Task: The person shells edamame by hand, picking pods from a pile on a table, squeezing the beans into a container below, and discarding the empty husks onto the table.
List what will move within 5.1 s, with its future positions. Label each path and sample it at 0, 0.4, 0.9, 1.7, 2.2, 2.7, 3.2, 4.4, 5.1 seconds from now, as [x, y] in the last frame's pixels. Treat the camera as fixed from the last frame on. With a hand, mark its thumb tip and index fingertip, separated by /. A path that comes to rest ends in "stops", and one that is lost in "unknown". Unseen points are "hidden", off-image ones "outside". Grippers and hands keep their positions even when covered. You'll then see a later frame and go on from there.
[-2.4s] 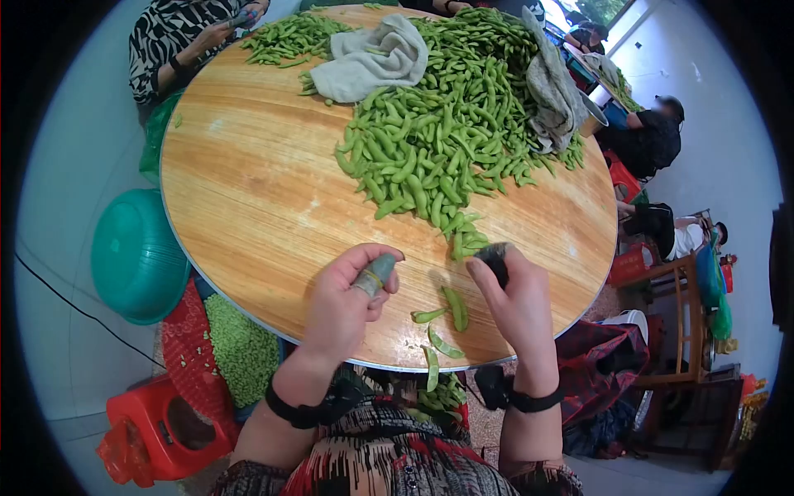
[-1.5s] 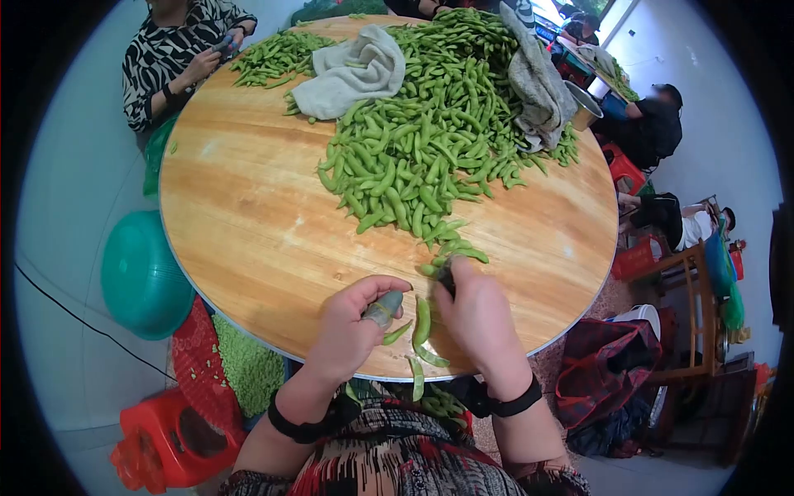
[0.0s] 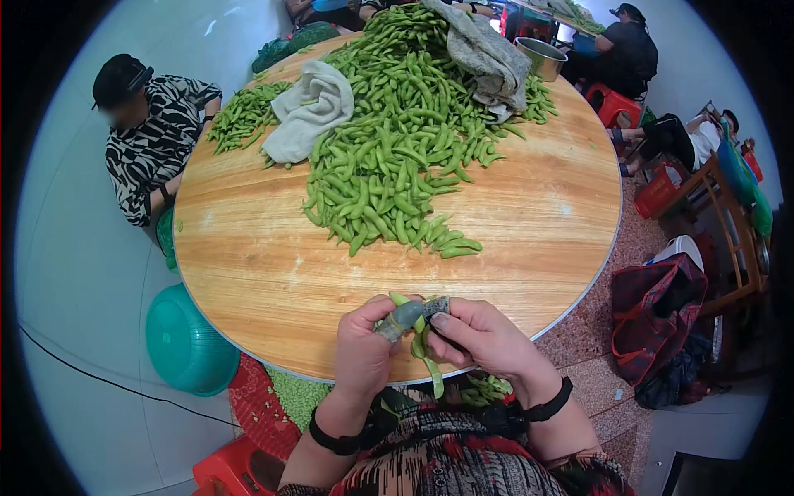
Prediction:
green edamame pod: [411, 314] [415, 324] [401, 298] hidden hidden hidden hidden hidden hidden
green edamame pod: [460, 244] [460, 244] [460, 244] [460, 244] [442, 259] [399, 318] [403, 329] [417, 302] [393, 318]
left hand: [409, 310]/[417, 299] [406, 320]/[414, 309] [411, 311]/[407, 284] [392, 304]/[391, 282] [400, 314]/[411, 280] [395, 318]/[393, 301] [401, 318]/[405, 318] [424, 322]/[409, 273] [390, 303]/[392, 288]
right hand: [436, 318]/[437, 343] [431, 321]/[429, 340] [420, 307]/[423, 314] [431, 295]/[434, 295] [460, 266]/[464, 279] [420, 331]/[423, 353] [420, 332]/[430, 352] [430, 299]/[428, 301] [405, 287]/[409, 291]

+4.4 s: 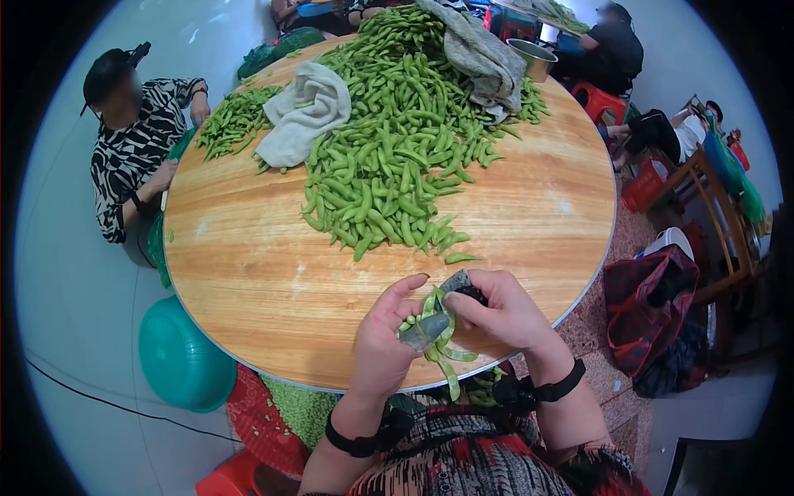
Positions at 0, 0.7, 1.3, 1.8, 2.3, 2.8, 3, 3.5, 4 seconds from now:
green edamame pod: [434, 304] [411, 323] hidden hidden hidden hidden hidden hidden hidden
green edamame pod: [460, 258] [460, 258] [460, 258] [452, 309] [425, 303] [434, 303] [439, 312] hidden hidden
green edamame pod: hidden hidden hidden hidden hidden hidden hidden [438, 266] [412, 316]
left hand: [441, 325]/[421, 275] [406, 306]/[407, 291] [392, 303]/[400, 282] [431, 319]/[439, 295] [409, 313]/[410, 302] [426, 317]/[424, 302] [412, 314]/[413, 301] [423, 321]/[432, 294] [402, 311]/[395, 299]
right hand: [447, 301]/[444, 303] [422, 289]/[426, 293] [451, 309]/[454, 295] [449, 305]/[453, 309] [438, 316]/[439, 339] [436, 314]/[436, 331] [446, 292]/[439, 311] [450, 277]/[452, 280] [432, 324]/[434, 345]

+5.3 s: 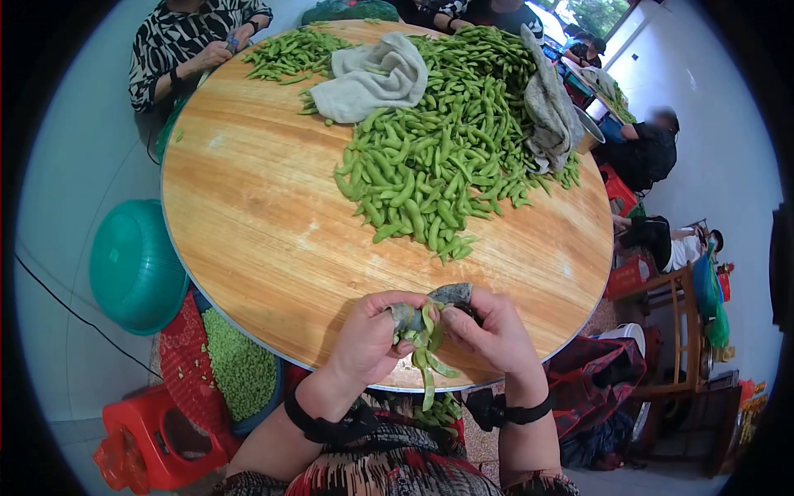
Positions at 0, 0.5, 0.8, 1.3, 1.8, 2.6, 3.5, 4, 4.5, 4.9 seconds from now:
green edamame pod: [429, 316] [449, 302] hidden hidden hidden hidden hidden hidden hidden hidden
green edamame pod: hidden hidden [478, 315] [435, 330] [440, 354] [426, 298] hidden hidden hidden hidden
green edamame pod: hidden hidden hidden hidden hidden [474, 254] [431, 307] hidden hidden hidden
green edamame pod: hidden hidden hidden hidden hidden hidden hidden [469, 255] [441, 337] [440, 347]
left hand: [414, 310]/[426, 298] [441, 320]/[444, 284] [436, 326]/[444, 297] [425, 327]/[424, 321] [431, 353]/[438, 340] [418, 334]/[424, 306] [400, 337]/[413, 317] [214, 347]/[211, 332] [377, 363]/[384, 323] [425, 331]/[421, 332]
right hand: [445, 316]/[439, 312] [487, 294]/[484, 296] [494, 298]/[487, 308] [456, 339]/[446, 356] [456, 347]/[435, 348] [435, 331]/[435, 340] [433, 337]/[436, 342] [458, 330]/[465, 316] [444, 336]/[435, 346] [454, 351]/[452, 379]

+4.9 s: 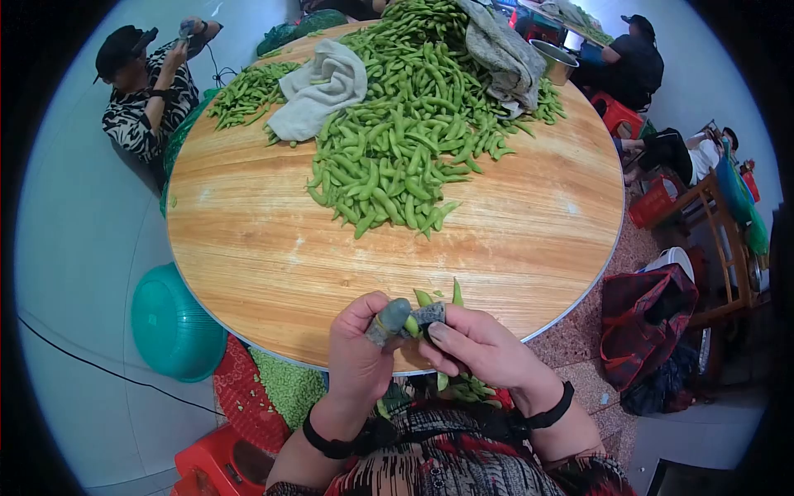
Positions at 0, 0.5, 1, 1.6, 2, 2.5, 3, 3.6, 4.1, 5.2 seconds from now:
green edamame pod: [411, 324] [414, 335] [387, 291] [465, 397] hidden hidden hidden hidden hidden hidden
green edamame pod: hidden hidden hidden [440, 225] [459, 250] [411, 299] [420, 314] [405, 276] [429, 314] hidden
large green edamame pod: [424, 301] [424, 301] [424, 301] [424, 301] [441, 327] [427, 344] stops
pale empty edamame husk: [443, 378] [443, 378] [443, 378] [452, 374] [458, 371] hidden hidden hidden hidden hidden
left hand: [397, 310]/[395, 312] [404, 317]/[408, 321] [386, 308]/[395, 284] [442, 391]/[462, 355] [440, 352]/[452, 321] [424, 313]/[420, 286] [409, 303]/[417, 301] [412, 290]/[403, 256] [410, 308]/[409, 262] [391, 296]/[397, 278]
right hand: [430, 324]/[437, 353] [430, 326]/[431, 345] [439, 226]/[458, 223] [446, 228]/[460, 220] [465, 227]/[485, 222] [441, 300]/[444, 315] [438, 320]/[439, 341] [430, 286]/[428, 295] [428, 281]/[424, 284] [454, 233]/[472, 226]

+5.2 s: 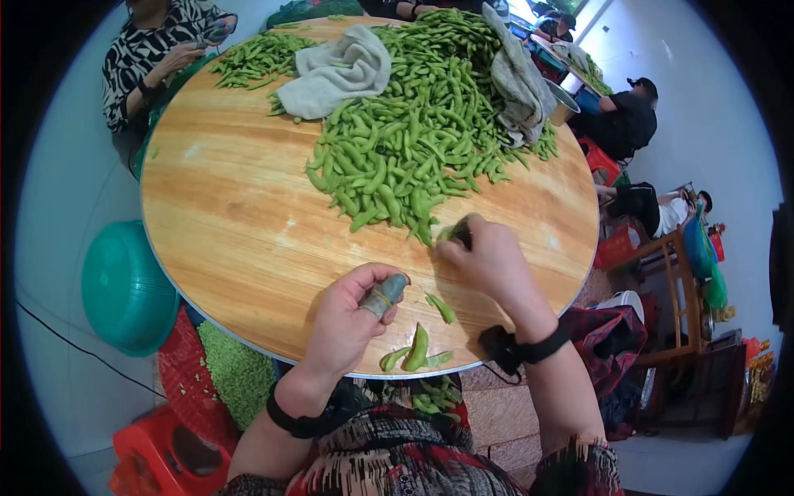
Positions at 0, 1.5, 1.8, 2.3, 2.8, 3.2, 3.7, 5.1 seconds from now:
green edamame pod: [447, 234] [425, 282] [429, 281] hidden hidden hidden hidden hidden
green edamame pod: hidden hidden hidden [447, 294] [438, 300] [458, 324] hidden hidden
green edamame pod: hidden hidden hidden hidden hidden hidden [445, 336] [419, 328]
left hand: [394, 297]/[402, 279] [434, 307]/[429, 284] [421, 309]/[426, 274] [430, 316]/[441, 278] [432, 312]/[436, 278] [435, 338]/[463, 306] [371, 278]/[383, 280] [405, 317]/[409, 313]
right hand: [454, 245]/[471, 241] [441, 305]/[434, 312] [451, 300]/[441, 308] [443, 307]/[443, 295] [449, 291]/[444, 288] [467, 295]/[469, 305] [479, 307]/[481, 298] [440, 325]/[435, 343]

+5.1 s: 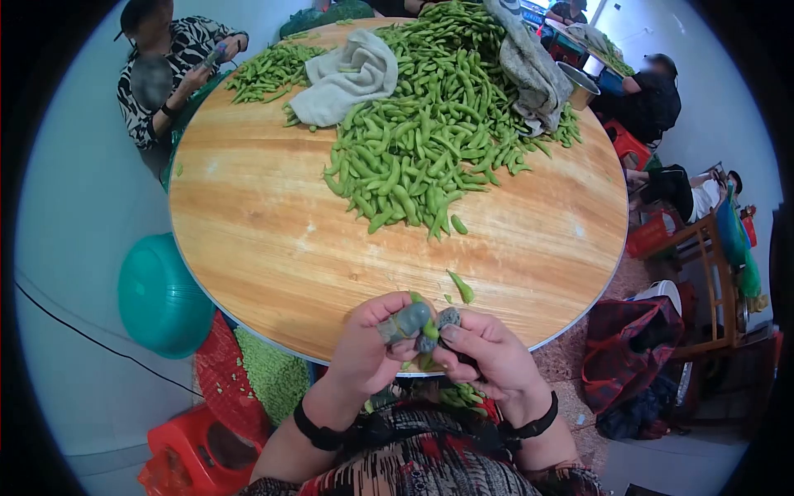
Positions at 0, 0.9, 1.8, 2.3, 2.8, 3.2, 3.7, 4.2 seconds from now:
green edamame pod: [428, 326] [451, 296] hidden hidden hidden hidden hidden hidden
short green edamame pod: [459, 224] [459, 224] [459, 224] [459, 224] [442, 267] [436, 306] [438, 328] [406, 301]
left hand: [412, 315]/[417, 312] [441, 313]/[461, 273] [436, 321]/[456, 290] [205, 336]/[205, 324] [355, 339]/[354, 313] [428, 310]/[426, 293] [424, 319]/[433, 312] [402, 313]/[412, 295]
right hand: [449, 323]/[444, 341] [463, 309]/[464, 296] [457, 299]/[454, 307] [468, 270]/[478, 267] [457, 266]/[454, 274] [466, 295]/[459, 309] [451, 317]/[445, 333] [443, 256]/[446, 262]

